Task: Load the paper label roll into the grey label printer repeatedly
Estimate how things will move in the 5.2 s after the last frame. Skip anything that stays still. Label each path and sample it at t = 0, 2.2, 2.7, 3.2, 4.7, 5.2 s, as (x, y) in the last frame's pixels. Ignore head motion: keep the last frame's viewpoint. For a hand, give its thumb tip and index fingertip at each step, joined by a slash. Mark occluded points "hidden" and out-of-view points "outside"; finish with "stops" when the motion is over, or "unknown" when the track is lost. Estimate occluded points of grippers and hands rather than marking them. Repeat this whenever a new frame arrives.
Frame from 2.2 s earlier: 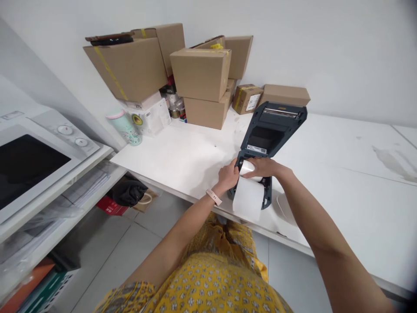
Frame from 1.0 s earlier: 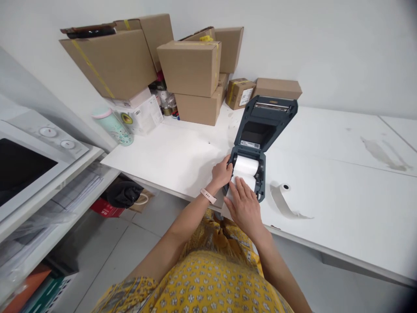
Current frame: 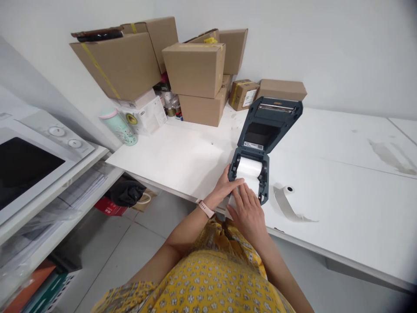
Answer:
grey label printer: (254, 153) (260, 161) (258, 150) (256, 153) (252, 173) (253, 174)
left hand: (245, 179)/(236, 163) (256, 172)/(259, 147) (262, 189)/(274, 174) (262, 184)/(269, 168) (232, 184)/(229, 171) (230, 180)/(231, 169)
right hand: (229, 204)/(232, 185) (251, 174)/(245, 171) (261, 181)/(264, 159) unknown

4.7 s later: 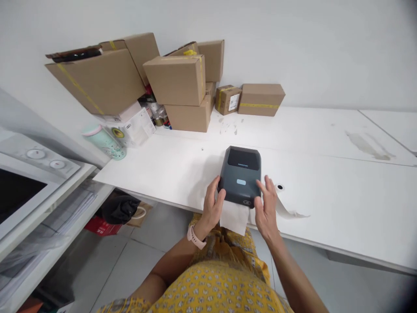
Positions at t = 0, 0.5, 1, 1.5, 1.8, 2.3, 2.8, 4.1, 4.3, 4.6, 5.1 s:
grey label printer: (240, 176) (242, 177) (244, 157) (245, 151) (245, 152) (243, 158) stops
wide white label roll: hidden hidden (241, 170) (240, 170) (239, 169) (287, 157) (269, 169) stops
small narrow white paper roll: (280, 190) (280, 190) (280, 190) (280, 190) (280, 190) (280, 190) (280, 190) (242, 172) (243, 173) (236, 175) (238, 176)
left hand: (223, 189)/(219, 176) (220, 185)/(221, 174) (224, 163)/(222, 153) (225, 172)/(226, 160) stops
right hand: (255, 196)/(254, 181) (260, 202)/(266, 184) (274, 129)/(283, 106) (237, 165)/(234, 154) (235, 177)/(229, 159) (278, 161)/(281, 137) (265, 173)/(270, 154) (233, 174)/(235, 171) (232, 174)/(235, 172) (236, 185)/(232, 179) (238, 204)/(231, 194)

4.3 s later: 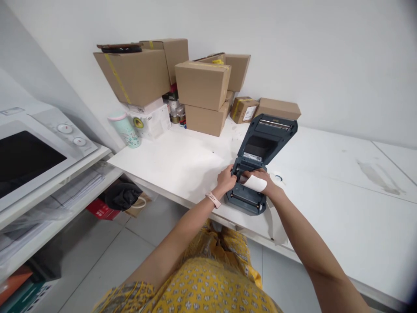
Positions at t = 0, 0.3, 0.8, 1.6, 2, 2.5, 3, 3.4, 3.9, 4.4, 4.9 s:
grey label printer: (254, 164) (253, 164) (254, 163) (255, 162) (255, 162) (255, 164) (255, 165) (255, 165) (256, 165) (252, 179) (253, 176)
right hand: (241, 180)/(243, 178) (245, 190)/(241, 184) (245, 208)/(239, 197) (246, 213)/(239, 205) (246, 212)/(239, 204) (241, 217)/(235, 208) (260, 208)/(255, 201) (267, 201)/(266, 190) (297, 112)/(280, 119) (253, 203)/(251, 189) (259, 207)/(253, 192)

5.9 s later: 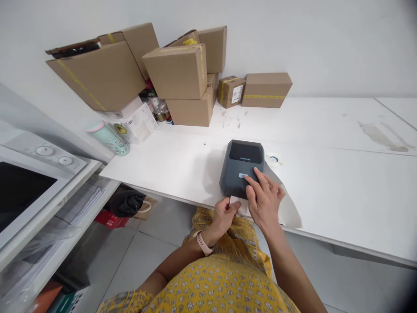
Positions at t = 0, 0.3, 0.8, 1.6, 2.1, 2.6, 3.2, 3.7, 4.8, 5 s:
grey label printer: (243, 168) (243, 167) (247, 168) (247, 152) (247, 161) (248, 158) (246, 152) stops
small narrow white paper roll: hidden hidden (242, 194) (242, 194) (242, 183) (242, 172) (253, 113) (276, 101) (292, 179) (292, 179)
left hand: (242, 201)/(236, 210) (220, 195)/(218, 189) (221, 175)/(217, 161) (232, 168)/(229, 158) (227, 167)/(230, 157) stops
right hand: (249, 186)/(245, 177) (246, 182)/(243, 180) (264, 184)/(267, 163) (247, 156)/(242, 154) unknown

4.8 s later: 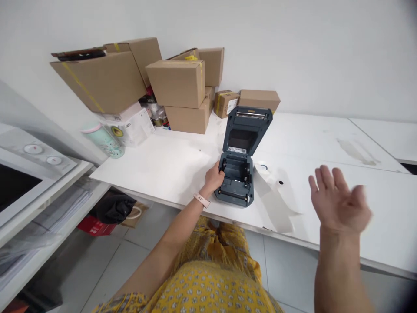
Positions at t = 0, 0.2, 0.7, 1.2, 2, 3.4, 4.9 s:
grey label printer: (238, 158) (239, 157) (240, 158) (239, 158) (238, 158) (239, 156) (239, 172)
wide white label roll: (263, 170) (263, 170) (263, 170) (263, 170) (261, 159) (235, 170) (235, 170)
left hand: (220, 172)/(223, 161) (221, 172)/(222, 161) (221, 172)/(222, 161) (220, 172)/(222, 161) (221, 172)/(223, 161) (220, 171)/(221, 160) (247, 177)/(253, 160)
right hand: (323, 187)/(324, 165) (341, 203)/(300, 166) (307, 205)/(270, 172) (270, 177)/(268, 164) (255, 165)/(254, 151) (275, 108)/(267, 102) (225, 184)/(215, 168)

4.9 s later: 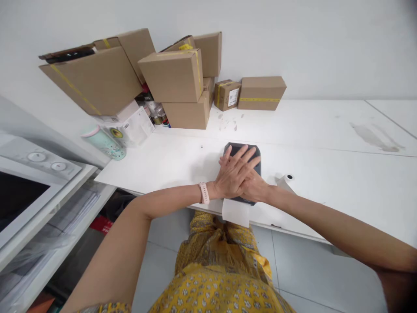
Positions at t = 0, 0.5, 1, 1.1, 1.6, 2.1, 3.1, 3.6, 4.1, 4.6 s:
grey label printer: (243, 170) (243, 169) (242, 169) (241, 172) (239, 174) (240, 172) (243, 169) (244, 152) stops

